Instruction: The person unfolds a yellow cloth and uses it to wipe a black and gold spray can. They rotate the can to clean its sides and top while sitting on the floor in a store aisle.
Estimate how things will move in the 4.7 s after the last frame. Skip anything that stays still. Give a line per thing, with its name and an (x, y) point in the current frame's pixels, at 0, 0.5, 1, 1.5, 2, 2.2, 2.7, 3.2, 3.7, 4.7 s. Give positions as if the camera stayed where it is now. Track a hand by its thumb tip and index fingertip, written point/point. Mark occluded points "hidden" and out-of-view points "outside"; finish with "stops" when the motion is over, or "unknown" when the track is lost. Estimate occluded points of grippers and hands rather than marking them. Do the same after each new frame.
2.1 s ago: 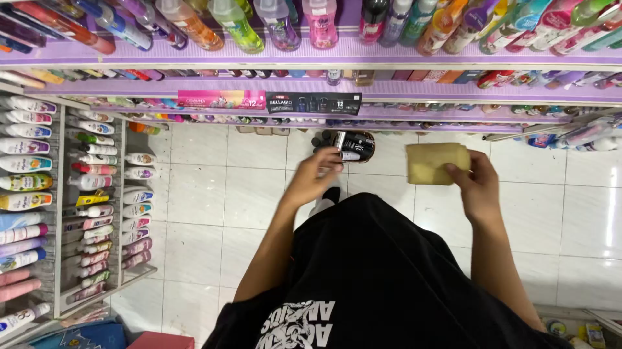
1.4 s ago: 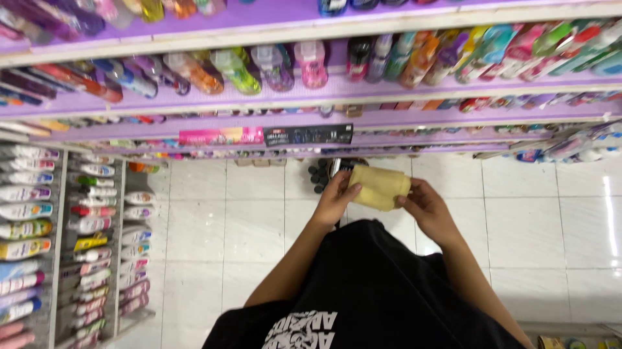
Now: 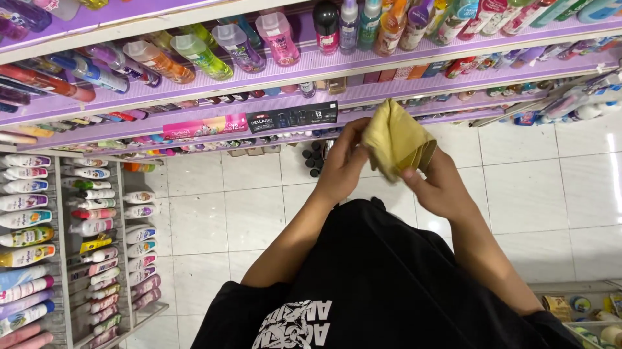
yellow cloth: (397, 141) (383, 144) (390, 147) (388, 157) (402, 157) (395, 156) (335, 140) (328, 162) (312, 140) (290, 117)
left hand: (366, 144)/(373, 122) (340, 139)/(352, 128) (362, 144)/(364, 125) (368, 147)/(373, 138) (361, 151)/(362, 145) (342, 141)/(345, 138) (323, 130)/(328, 132) (328, 145)/(321, 149) (278, 148)/(258, 140) (255, 122)/(242, 102)
right hand: (407, 168)/(404, 147) (438, 143)/(408, 146) (376, 192)/(424, 118) (406, 166)/(393, 146) (463, 136)/(440, 130) (473, 134)/(435, 125) (418, 149)/(412, 150) (349, 160)/(349, 107) (347, 117)/(353, 109) (334, 100)/(336, 92)

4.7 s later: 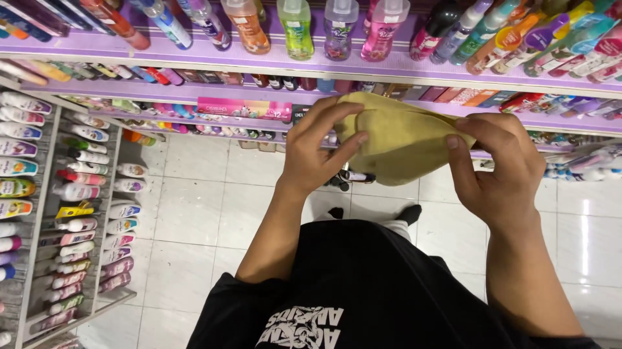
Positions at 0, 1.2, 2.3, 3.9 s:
yellow cloth: (403, 138) (412, 158) (416, 157) (433, 153)
left hand: (363, 132)/(357, 109) (368, 139)/(370, 135) (372, 133)/(360, 118) (408, 146)/(410, 143)
right hand: (457, 134)/(465, 127) (459, 169)/(467, 162) (484, 158)/(494, 152) (452, 158)/(475, 137)

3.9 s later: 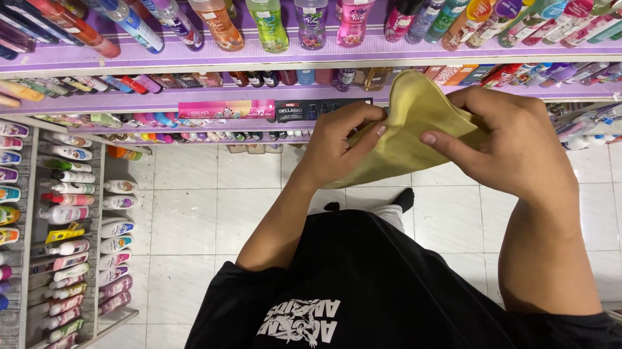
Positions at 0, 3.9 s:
yellow cloth: (408, 131) (537, 149)
left hand: (382, 127)/(384, 123) (348, 110)/(344, 106)
right hand: (427, 134)/(446, 111) outside

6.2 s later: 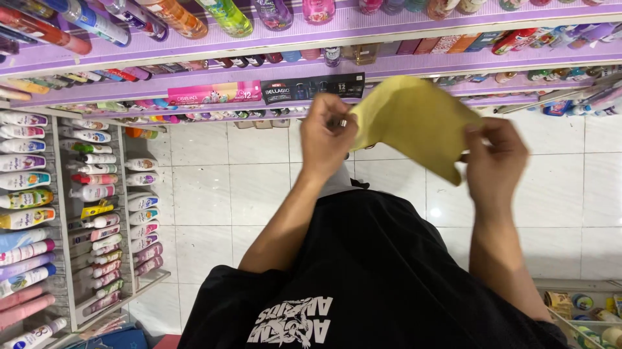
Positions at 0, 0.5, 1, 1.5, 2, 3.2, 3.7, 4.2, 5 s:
yellow cloth: (416, 121) (395, 132) (403, 139) (428, 166) (412, 161) (384, 158) (390, 146) (381, 147) (394, 151)
left hand: (352, 117)/(345, 112) (394, 131)/(384, 125) (381, 126)/(385, 115) (374, 139)/(381, 125) (362, 161)/(363, 138) (348, 158)/(355, 136) (355, 164)/(360, 139) (391, 125)/(382, 110) (369, 128)/(373, 122)
right hand: (470, 127)/(474, 131) (405, 137)/(406, 132) (421, 134)/(427, 127) (486, 135)/(486, 130) (481, 144)/(474, 143) (434, 173)/(437, 138) (424, 157)/(440, 116) (375, 164)/(388, 125) (442, 144)/(413, 122)

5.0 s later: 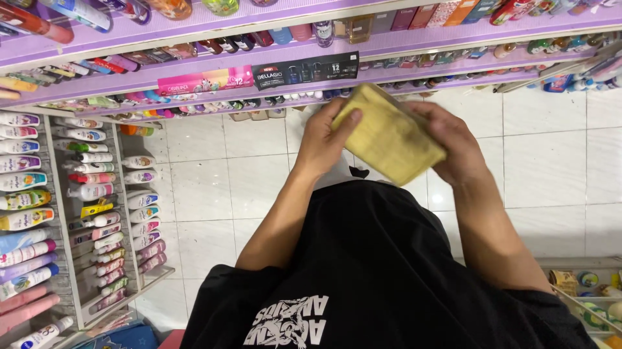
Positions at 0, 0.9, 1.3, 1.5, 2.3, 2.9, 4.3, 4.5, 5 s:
yellow cloth: (389, 134) (390, 128) (380, 140) (378, 142) (342, 186) (332, 192) (394, 142) (385, 120) (368, 108)
left hand: (361, 112)/(365, 105) (360, 123)/(348, 102) (345, 125)/(344, 119) (341, 125)/(340, 119) (334, 186)/(330, 178) (326, 189)/(319, 178) (365, 127)/(363, 111) (358, 103)/(360, 99) (342, 103)/(343, 97)
right hand: (437, 123)/(407, 102) (432, 115)/(444, 82) (411, 133)/(421, 109) (418, 130)/(422, 117) (366, 180)/(368, 134) (339, 200)/(341, 180) (399, 145)/(404, 125) (386, 130)/(389, 105) (371, 112)/(370, 99)

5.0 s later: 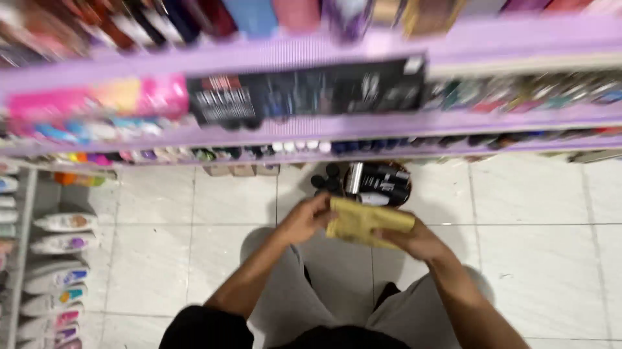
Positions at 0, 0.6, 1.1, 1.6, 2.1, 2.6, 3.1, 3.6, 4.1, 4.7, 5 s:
yellow cloth: (367, 223) (345, 204) (342, 198) (356, 190) (359, 191) (363, 191) (363, 184) (362, 184) (388, 171) (352, 183) (345, 215)
black and gold spray can: (311, 244) (311, 244) (311, 244) (311, 244) (315, 240) (306, 224) (332, 194) (304, 185) stops
left hand: (333, 213)/(334, 205) (331, 209)/(323, 190) (334, 203)/(336, 190) (320, 226)/(310, 224) (316, 247)/(313, 241) (302, 224)/(295, 209) (333, 187)/(334, 176) (303, 169)/(330, 169) (316, 169)/(335, 162) (309, 169)/(326, 157) (295, 167)/(313, 154)
right hand: (374, 232)/(370, 213) (353, 208)/(354, 198) (339, 201)/(350, 175) (352, 186)/(354, 177) (354, 187)/(360, 177) (357, 189)/(362, 176) (355, 184)/(360, 174) (359, 181)/(368, 169) (380, 166)/(397, 153) (353, 183)/(353, 176) (340, 223)/(339, 207)

